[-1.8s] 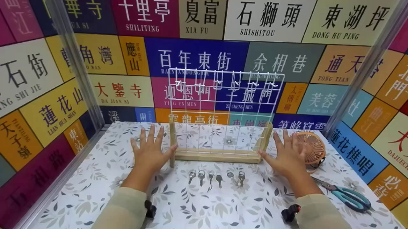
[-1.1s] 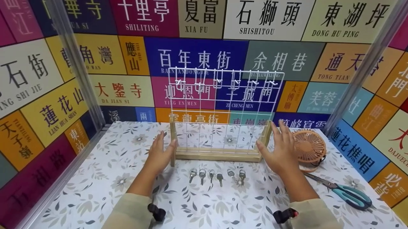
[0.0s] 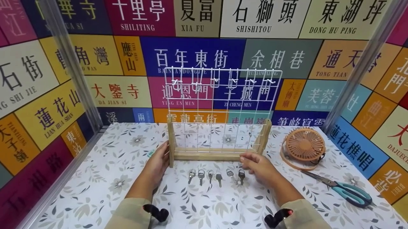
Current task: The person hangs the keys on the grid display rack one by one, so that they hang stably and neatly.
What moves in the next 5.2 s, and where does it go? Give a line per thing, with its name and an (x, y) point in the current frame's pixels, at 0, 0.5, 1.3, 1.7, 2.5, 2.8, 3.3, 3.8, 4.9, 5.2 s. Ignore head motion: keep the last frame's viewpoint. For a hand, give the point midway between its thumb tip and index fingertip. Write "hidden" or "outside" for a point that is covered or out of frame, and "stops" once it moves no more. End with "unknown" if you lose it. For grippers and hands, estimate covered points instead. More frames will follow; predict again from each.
dark metal key with ring: (242, 176) (242, 176) (241, 177) (240, 177) (224, 168) (208, 149) (192, 124) (177, 99) (177, 89) (177, 89)
right hand: (244, 153) (244, 167) (243, 168) (241, 171) (228, 156) (215, 142) (196, 111) (183, 87) (196, 109) (212, 128)

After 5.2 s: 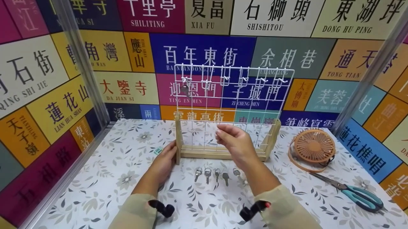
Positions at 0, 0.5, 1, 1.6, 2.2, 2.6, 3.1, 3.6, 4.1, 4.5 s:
round-headed silver key with ring: (237, 174) (237, 174) (237, 174) (238, 174) (238, 175) (238, 177) (239, 177) (241, 174) (244, 171) (240, 166)
right hand: (221, 127) (239, 142) (237, 158) (237, 166) (236, 169) (237, 169) (237, 168) (243, 163) (248, 163) (243, 155)

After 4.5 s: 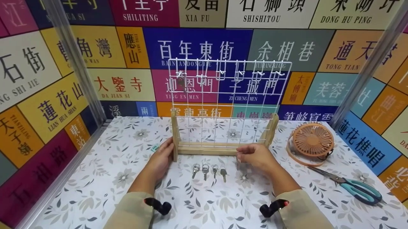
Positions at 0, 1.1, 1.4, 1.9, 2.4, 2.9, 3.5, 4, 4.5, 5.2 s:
round-headed silver key with ring: (238, 162) (213, 119) (206, 93) (202, 86) stops
brass key with ring: (223, 173) (223, 173) (223, 173) (223, 173) (223, 173) (223, 173) (223, 173) (223, 173) (224, 174) (226, 145)
right hand: (241, 151) (217, 107) (211, 83) (209, 73) (215, 96) (226, 131) (228, 151) (227, 164) (225, 163) (232, 134)

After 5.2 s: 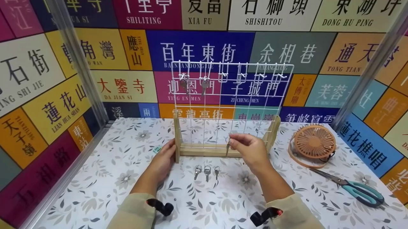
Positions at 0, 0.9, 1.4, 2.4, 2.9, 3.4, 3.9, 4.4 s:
brass key with ring: (228, 147) (225, 87) (225, 86) (222, 82) stops
right hand: (234, 136) (232, 77) (232, 76) (229, 102) (223, 139) (223, 156) (220, 164) (220, 162)

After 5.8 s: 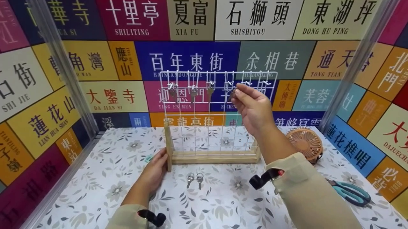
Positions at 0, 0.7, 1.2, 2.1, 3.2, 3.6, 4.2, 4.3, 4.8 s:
square-headed silver key with ring: (200, 180) (200, 180) (200, 180) (200, 181) (206, 183) (210, 162) (244, 122) (249, 113) (251, 94)
right hand: (240, 86) (236, 96) (217, 135) (202, 167) (205, 173) (215, 153) (250, 108) (254, 100) (259, 82)

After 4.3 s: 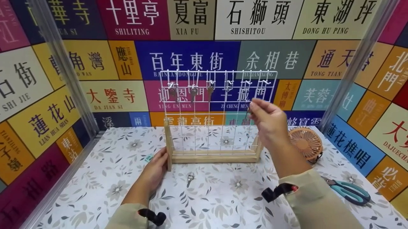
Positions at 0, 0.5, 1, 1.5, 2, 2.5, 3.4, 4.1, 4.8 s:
square-headed silver key with ring: (249, 112) (251, 93) (246, 90) stops
shiny silver key with ring: (190, 179) (190, 179) (190, 179) (190, 179) (190, 179) (190, 179) (190, 180) (194, 182) (215, 146)
right hand: (254, 99) (259, 81) (248, 105) (216, 138) (197, 147) (195, 163) (194, 173) (195, 171) (220, 137)

